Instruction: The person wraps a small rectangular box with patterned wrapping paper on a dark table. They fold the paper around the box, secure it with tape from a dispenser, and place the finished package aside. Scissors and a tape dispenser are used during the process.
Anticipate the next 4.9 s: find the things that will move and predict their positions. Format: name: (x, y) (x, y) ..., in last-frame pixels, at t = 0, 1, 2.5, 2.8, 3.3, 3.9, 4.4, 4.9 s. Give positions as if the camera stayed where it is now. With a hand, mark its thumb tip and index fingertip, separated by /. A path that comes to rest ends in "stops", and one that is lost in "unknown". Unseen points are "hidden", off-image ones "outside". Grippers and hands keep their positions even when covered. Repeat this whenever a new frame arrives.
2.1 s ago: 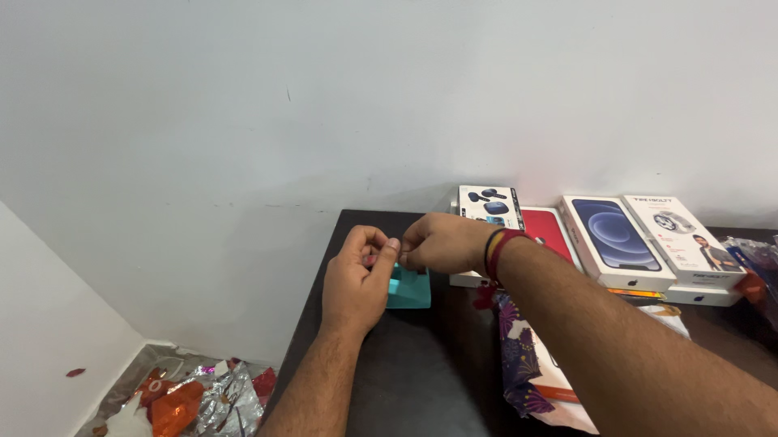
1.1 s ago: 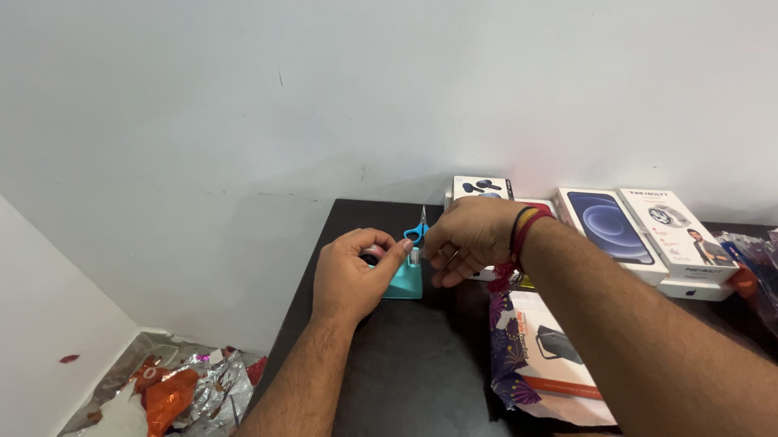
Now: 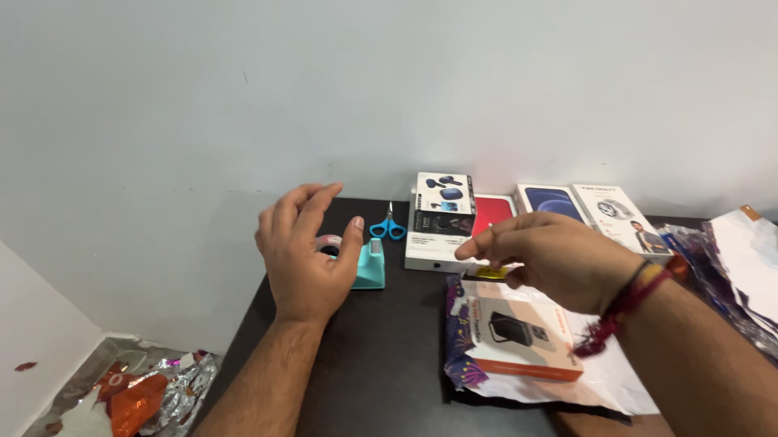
purple firework-patterned wrapping paper: (461, 337) (461, 337) (474, 342) (476, 343) (476, 341) (473, 335) (466, 336) (471, 331)
strip of clear tape: (456, 255) (473, 270) (481, 314) (481, 315) (481, 317) hidden hidden hidden
left hand: (360, 223)/(343, 192) (465, 266)/(469, 269) (468, 322)/(475, 313) (467, 317)/(475, 313) (465, 328)/(475, 317) (484, 321)/(463, 286) (463, 326)/(466, 303) (446, 410)/(466, 365)
right hand: (483, 238)/(470, 255) (492, 286)/(476, 262) (486, 314)/(497, 323) (481, 319)/(504, 324) (484, 330)/(525, 315) (544, 363)/(539, 302) (531, 392)/(533, 333) (543, 376)/(535, 336)

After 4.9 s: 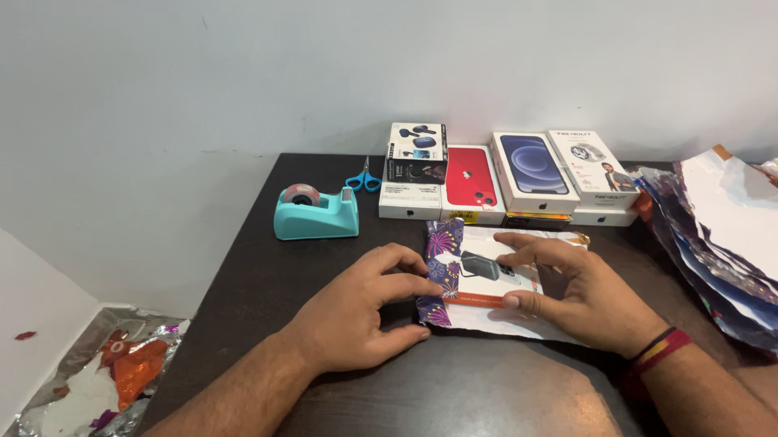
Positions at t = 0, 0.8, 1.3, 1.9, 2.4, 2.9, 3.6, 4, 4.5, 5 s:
small white and orange product box: (490, 269) (490, 270) (490, 270) (489, 269) (480, 267) (474, 273) stops
strip of clear tape: hidden hidden hidden hidden hidden hidden hidden (336, 188) (354, 191) (364, 193)
left hand: (416, 336)/(434, 295) (433, 286)/(428, 284) (431, 281)/(439, 271) (436, 273)/(439, 257) (431, 256)/(437, 243) (291, 176)/(293, 161) (307, 176)/(316, 184) (326, 181)/(321, 196) (334, 185)/(321, 193) (343, 190)/(320, 197)
right hand: (508, 304)/(503, 270) (525, 294)/(532, 297) (532, 290)/(522, 268) (515, 294)/(510, 268) (494, 259)/(496, 252) (356, 177)/(354, 179) (338, 190)/(347, 197) (343, 192)/(354, 201) (352, 188)/(367, 199) (367, 193)/(378, 196)

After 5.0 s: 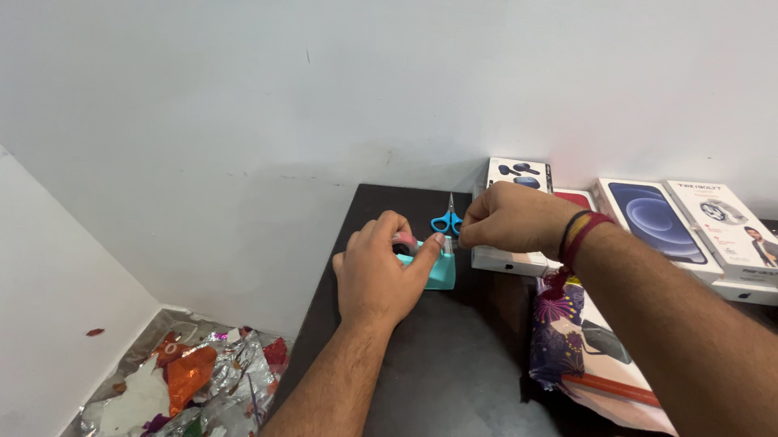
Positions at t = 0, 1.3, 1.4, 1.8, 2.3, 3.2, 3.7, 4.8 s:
small white and orange product box: (602, 352) (602, 352) (602, 352) (607, 361) (594, 341) (585, 321) (583, 323) (634, 368)
purple firework-patterned wrapping paper: (558, 336) (558, 336) (558, 349) (560, 362) (559, 354) (553, 350) (555, 349) (568, 365)
strip of clear tape: (456, 242) (615, 343) (615, 347) (615, 351) (579, 367) (565, 355) (569, 350) (573, 356)
left hand: (439, 241)/(409, 246) (501, 374)/(529, 363) (519, 411)/(555, 375) (566, 398)/(552, 379) (570, 367)/(552, 352) (558, 347)/(543, 343) (567, 350)/(547, 344) (550, 345)/(548, 338)
right hand: (461, 243)/(471, 245) (677, 376)/(630, 345) (684, 390)/(634, 353) (663, 380)/(623, 341) (637, 377)/(595, 374) (586, 349)/(568, 360) (588, 349)/(572, 350) (585, 350)/(579, 361)

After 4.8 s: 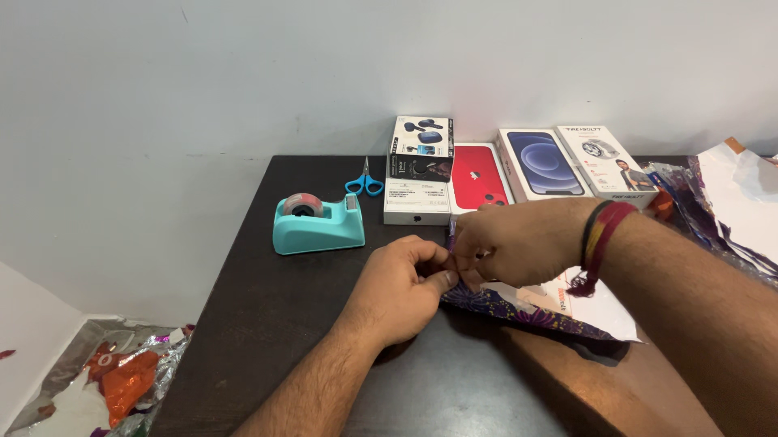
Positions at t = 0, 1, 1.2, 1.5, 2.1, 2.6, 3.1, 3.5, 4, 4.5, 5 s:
small white and orange product box: (529, 291) (516, 281) (516, 280) (516, 282) (518, 279) (522, 280) (520, 289) (513, 275) (504, 277) (504, 280) (504, 310)
purple firework-patterned wrapping paper: (474, 297) (469, 297) (470, 297) (469, 298) (471, 291) (468, 291) (469, 289) (470, 279) (463, 281) (466, 284) (461, 317)
left hand: (451, 278)/(452, 273) (446, 278)/(448, 262) (444, 279)/(450, 267) (444, 278)/(451, 269) (452, 277)/(453, 273) (452, 277)/(452, 271) (455, 278)/(454, 272) (452, 274)/(453, 273) (444, 271)/(450, 267) (458, 272)/(458, 269) (487, 279)/(437, 219)
right hand: (475, 275)/(475, 287) (466, 292)/(470, 272) (466, 290)/(480, 275) (463, 291)/(484, 272) (475, 274)/(481, 274) (469, 278)/(494, 272) (473, 285)/(516, 272) (577, 284)/(581, 273) (585, 333)/(578, 325) (581, 330)/(589, 296) (564, 351)/(553, 279)

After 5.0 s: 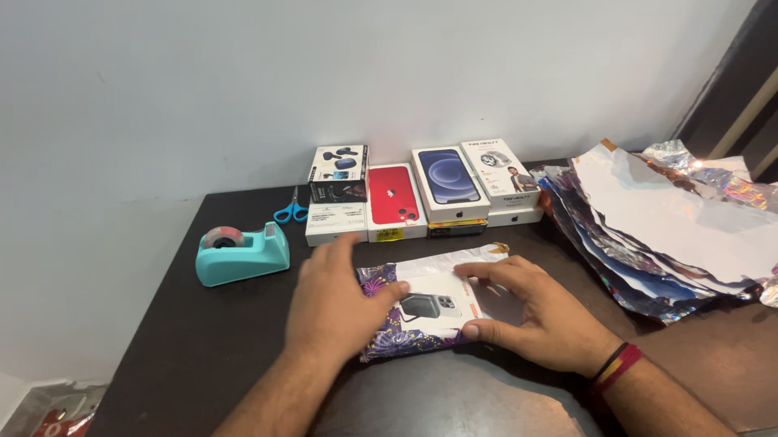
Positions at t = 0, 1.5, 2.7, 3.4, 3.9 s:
small white and orange product box: (425, 307) (424, 301) (427, 311) (430, 308) (402, 289)
purple firework-patterned wrapping paper: (385, 318) (396, 309) (406, 317) (406, 320) (375, 297)
left hand: (403, 281)/(357, 233) (373, 272)/(371, 259) (372, 292)/(378, 279) (371, 289)/(367, 294) (362, 260)/(365, 253)
right hand: (468, 334)/(459, 273) (382, 282)/(381, 258) (393, 282)/(395, 275) (421, 351)/(393, 286) (380, 332)/(375, 267)

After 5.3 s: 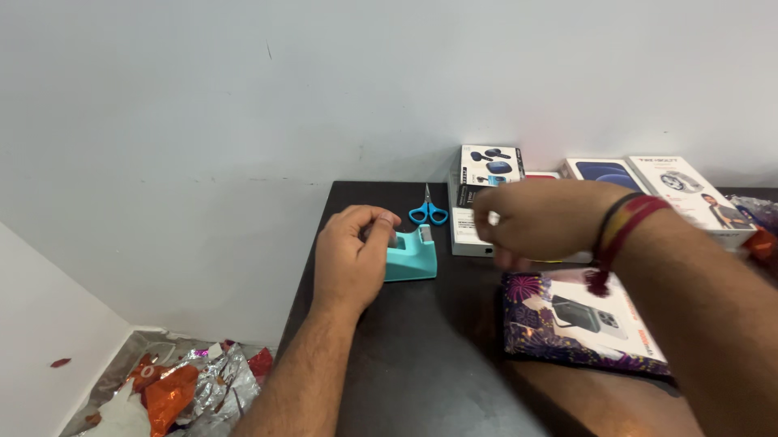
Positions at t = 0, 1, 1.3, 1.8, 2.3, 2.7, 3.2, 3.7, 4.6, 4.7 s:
small white and orange product box: (579, 317) (579, 317) (579, 317) (579, 317) (579, 317) (579, 331) (574, 326) (565, 325) stops
strip of clear tape: hidden (414, 229) (430, 233) (433, 242) (534, 261) (554, 274) (537, 282) (538, 286) stops
left hand: (388, 217)/(395, 225) (399, 220)/(384, 240) (409, 224)/(386, 240) (416, 231)/(388, 240) (412, 224)/(399, 208) (529, 281)/(522, 251) (535, 294)/(531, 284) (529, 280)/(512, 290) (520, 284)/(534, 278) (517, 284)/(531, 281)
right hand: (486, 232)/(490, 242) (429, 231)/(436, 233) (440, 234)/(454, 238) (440, 247)/(452, 249) (570, 261)/(551, 268) (590, 289)/(570, 283) (583, 266)/(548, 284) (577, 271)/(552, 285) (565, 274)/(549, 289) (565, 269)/(548, 287)

